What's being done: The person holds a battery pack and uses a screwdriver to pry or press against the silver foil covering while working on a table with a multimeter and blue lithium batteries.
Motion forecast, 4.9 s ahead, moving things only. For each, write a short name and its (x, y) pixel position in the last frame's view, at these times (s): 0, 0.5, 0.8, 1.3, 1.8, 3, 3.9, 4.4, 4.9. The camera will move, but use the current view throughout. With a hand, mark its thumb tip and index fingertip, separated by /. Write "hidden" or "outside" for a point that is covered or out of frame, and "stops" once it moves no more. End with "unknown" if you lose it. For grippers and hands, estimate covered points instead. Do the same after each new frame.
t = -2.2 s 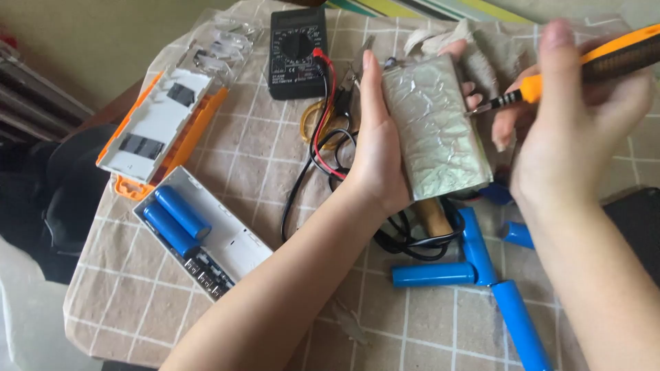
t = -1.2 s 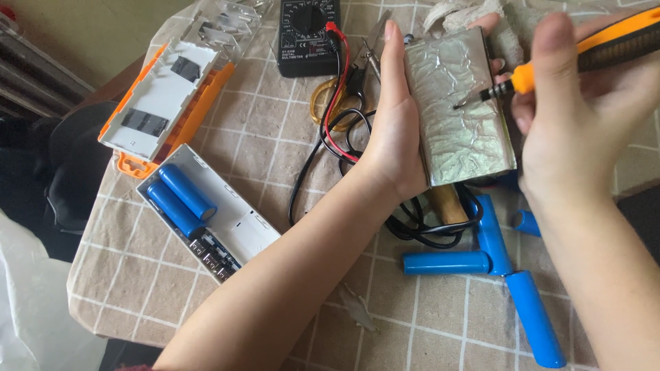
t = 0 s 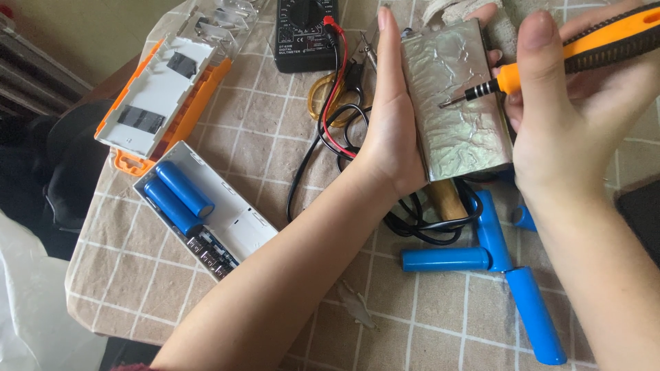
left hand: (377, 13)/(492, 7) (432, 15)/(489, 10) (411, 11)/(490, 11) (394, 18)/(481, 7) (388, 18)/(481, 11) (386, 11)/(488, 5) stops
right hand: (534, 29)/(563, 39) (533, 29)/(555, 41) (530, 28)/(556, 41) (528, 29)/(558, 39) (528, 27)/(552, 43) (522, 23)/(559, 41) (523, 19)/(550, 48) (523, 19)/(554, 43) (540, 8)/(563, 41)

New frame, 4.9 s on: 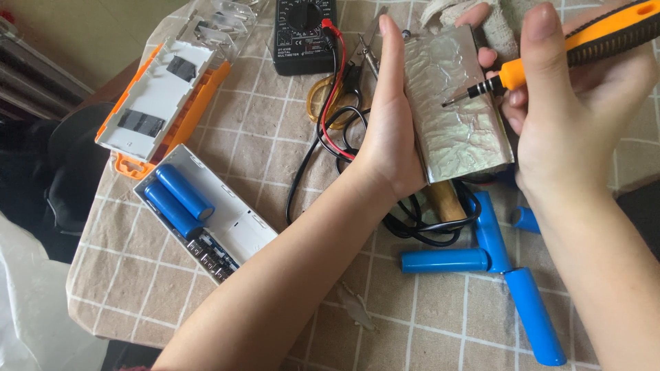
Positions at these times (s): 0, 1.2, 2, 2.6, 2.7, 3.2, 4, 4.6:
orange and black screwdriver: (573, 49) (568, 62) (588, 54) (584, 55) (580, 58) (569, 67) (561, 70) (567, 69)
right hand: (538, 16)/(561, 46) (519, 27)/(529, 66) (550, 10)/(562, 65) (538, 16)/(557, 64) (537, 17)/(548, 64) (518, 39)/(539, 80) (513, 37)/(533, 79) (518, 46)/(540, 82)

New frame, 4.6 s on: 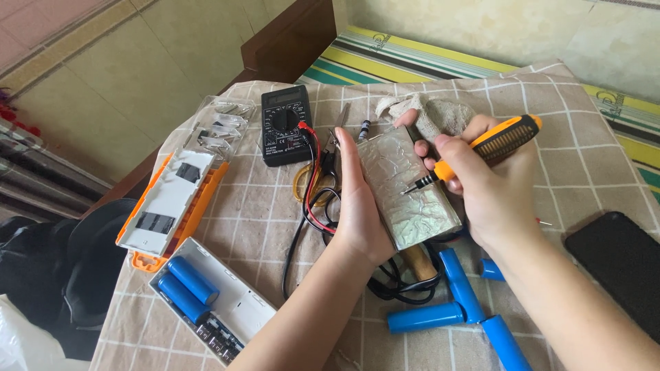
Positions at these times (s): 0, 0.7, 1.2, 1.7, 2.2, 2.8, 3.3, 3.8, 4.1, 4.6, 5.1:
orange and black screwdriver: (476, 153) (470, 155) (465, 159) (463, 161) (463, 161) (459, 164) (455, 162) (459, 170) (455, 168) (458, 166) (463, 164)
left hand: (338, 128)/(410, 116) (339, 129)/(412, 116) (337, 131)/(412, 118) (338, 130)/(408, 117) (327, 136)/(409, 116) (330, 132)/(405, 119) (332, 131)/(416, 149) (332, 134)/(405, 121) (333, 133)/(411, 147) (332, 133)/(403, 118) (332, 135)/(405, 118)
right hand: (439, 139)/(460, 162) (430, 139)/(450, 167) (424, 146)/(444, 173) (422, 149)/(444, 175) (423, 148)/(449, 171) (411, 156)/(434, 174) (415, 153)/(433, 177) (412, 162)/(434, 181) (415, 158)/(433, 180) (417, 155)/(437, 178) (426, 152)/(444, 172)

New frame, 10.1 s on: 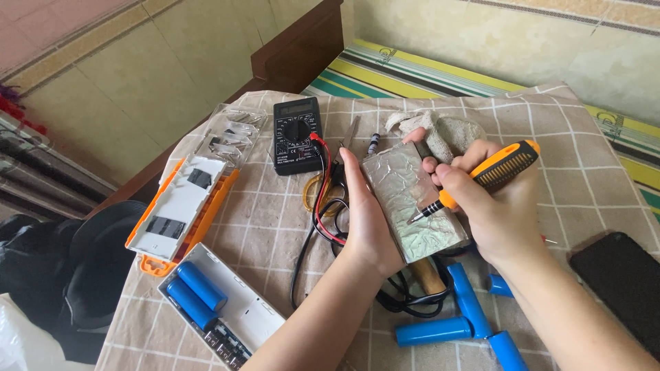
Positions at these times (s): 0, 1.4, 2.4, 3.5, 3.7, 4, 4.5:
orange and black screwdriver: (478, 180) (463, 191) (477, 185) (467, 191) (458, 195) (468, 190) (463, 194)
right hand: (443, 170)/(455, 184) (430, 182)/(444, 196) (441, 175)/(461, 197) (429, 183)/(448, 197) (419, 189)/(440, 207) (431, 180)/(455, 201) (426, 186)/(447, 208)

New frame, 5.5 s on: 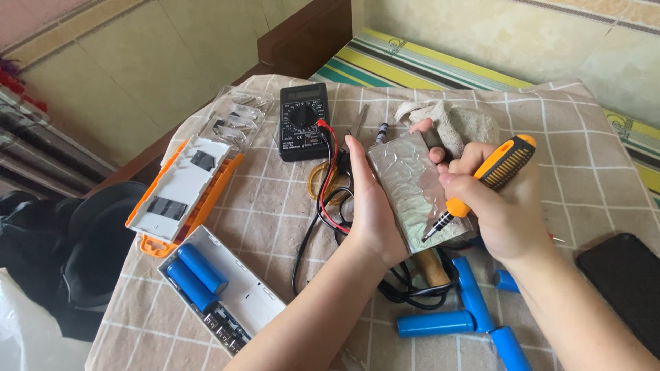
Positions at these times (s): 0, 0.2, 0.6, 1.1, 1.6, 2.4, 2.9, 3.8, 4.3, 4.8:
orange and black screwdriver: (481, 185) (494, 175) (487, 168) (502, 171) (489, 176) (508, 177) (509, 175) (506, 173) (509, 175) (511, 168)
left hand: (349, 131)/(418, 134) (349, 135)/(426, 128) (348, 138)/(427, 131) (351, 139)/(423, 131) (356, 134)/(425, 129) (358, 136)/(428, 131) stops
right hand: (444, 175)/(466, 196) (458, 160)/(470, 190) (510, 144)/(462, 153) (457, 153)/(476, 157) (443, 160)/(468, 174) (462, 160)/(491, 182) (463, 157)/(494, 180) (463, 147)/(486, 173) (465, 151)/(491, 180) (474, 142)/(487, 162)

